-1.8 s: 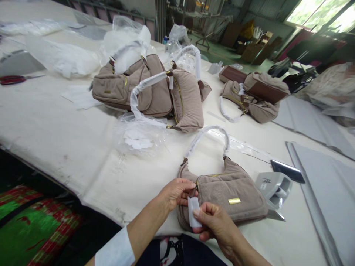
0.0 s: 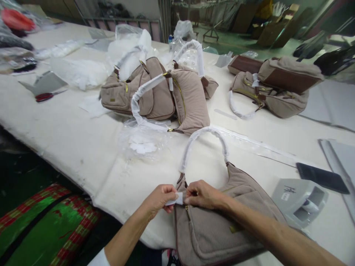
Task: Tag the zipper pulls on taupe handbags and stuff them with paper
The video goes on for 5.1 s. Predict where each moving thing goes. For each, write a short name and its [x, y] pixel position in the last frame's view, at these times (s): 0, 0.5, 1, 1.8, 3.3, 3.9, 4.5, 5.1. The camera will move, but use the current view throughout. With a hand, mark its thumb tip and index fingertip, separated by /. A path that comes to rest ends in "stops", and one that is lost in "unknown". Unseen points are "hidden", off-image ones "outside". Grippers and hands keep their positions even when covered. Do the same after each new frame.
small white paper slip: [176, 199] [184, 202] [182, 198] [182, 200] [184, 198] [183, 197] [181, 199] [181, 203]
left hand: [180, 195]/[178, 198] [189, 200]/[184, 199] [184, 199]/[184, 200] [186, 203]/[182, 208] [184, 198]/[185, 201] [187, 200]/[185, 194] [184, 199]/[183, 200] [184, 203]/[184, 202]

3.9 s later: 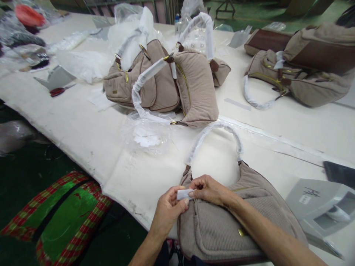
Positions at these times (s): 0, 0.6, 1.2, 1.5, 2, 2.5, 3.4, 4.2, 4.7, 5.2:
small white paper slip: [185, 194] [182, 196] [182, 200] [182, 202] [182, 203] [189, 208] [183, 204] [186, 200] [186, 198] [186, 196]
left hand: [189, 198]/[187, 191] [185, 196]/[184, 197] [185, 200]/[185, 200] [185, 202]/[183, 201] [182, 190]/[184, 196] [190, 211]/[188, 214] [188, 214]/[187, 202] [188, 200]/[187, 204] [187, 198]/[188, 203] [187, 197]/[188, 195]
right hand: [190, 197]/[190, 198] [188, 197]/[189, 201] [192, 200]/[190, 205] [195, 211]/[189, 211] [194, 207]/[189, 207] [197, 204]/[194, 202] [191, 203]/[189, 207] [191, 201]/[190, 205] [191, 203]/[188, 201] [190, 196]/[188, 197]

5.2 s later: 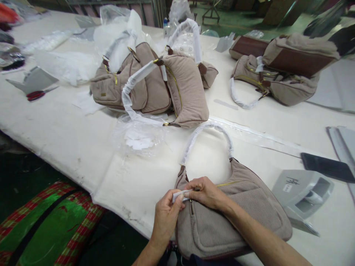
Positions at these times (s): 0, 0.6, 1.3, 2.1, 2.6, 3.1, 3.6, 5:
left hand: [182, 196]/[183, 194] [182, 196]/[180, 195] [180, 197]/[178, 201] [180, 198]/[179, 198] [180, 199]/[178, 198] stops
right hand: [185, 195]/[183, 196] [185, 195]/[183, 197] [186, 196]/[182, 198] [185, 198]/[182, 198] [188, 206]/[184, 204] [186, 204]/[185, 208] [188, 213]/[181, 209] [336, 215]/[328, 211]

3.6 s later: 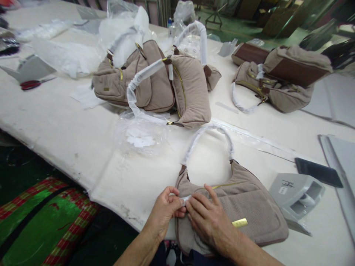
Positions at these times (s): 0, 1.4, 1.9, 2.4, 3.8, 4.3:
small white paper slip: [186, 199] hidden hidden [176, 181] stops
piece of clear tape: hidden [329, 209] [319, 231] [280, 237] [177, 178] [176, 179]
right hand: [191, 212]/[185, 207] [330, 217]/[322, 213] [323, 228]/[321, 231] [293, 234]/[293, 238] [180, 172]/[191, 179] [179, 178]/[180, 179]

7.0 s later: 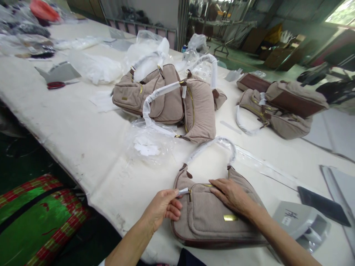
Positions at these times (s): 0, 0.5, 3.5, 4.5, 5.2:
taupe handbag with wrapped handle: [222, 211] [222, 221] [229, 201] [258, 203] [253, 201]
small white paper slip: [183, 192] [177, 189] [177, 189] hidden hidden
small white paper slip: hidden hidden [184, 239] [230, 201] [231, 196]
left hand: [179, 189]/[181, 196] [174, 187]/[174, 189] [217, 175]/[216, 178] [225, 180]/[220, 176] [223, 180]/[220, 177]
right hand: [213, 189]/[209, 183] [213, 193]/[217, 197] [191, 233]/[188, 231] [231, 194]/[229, 199] [230, 188]/[225, 191]

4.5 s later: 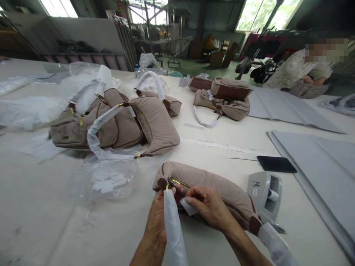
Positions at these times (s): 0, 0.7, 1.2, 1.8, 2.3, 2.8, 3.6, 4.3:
taupe handbag with wrapped handle: [211, 195] [209, 194] [210, 195] [188, 222] [168, 226] [170, 227] [179, 231] [182, 226]
small white paper slip: [189, 206] [188, 200] [177, 191] [161, 193] [148, 192] [148, 185] [164, 194] [160, 184]
left hand: [177, 188]/[174, 185] [177, 188]/[176, 186] [175, 189]/[174, 186] [162, 182]/[164, 182] [151, 186]/[151, 191] [153, 184]/[152, 187] [163, 184]/[163, 181] [160, 184]/[164, 184]
right hand: [188, 198]/[188, 204] [185, 193]/[183, 197] [174, 181]/[169, 181] [219, 256]/[205, 222] [170, 186]/[172, 182] [159, 175]/[169, 180] [166, 183]/[166, 185] [164, 184]/[165, 181]

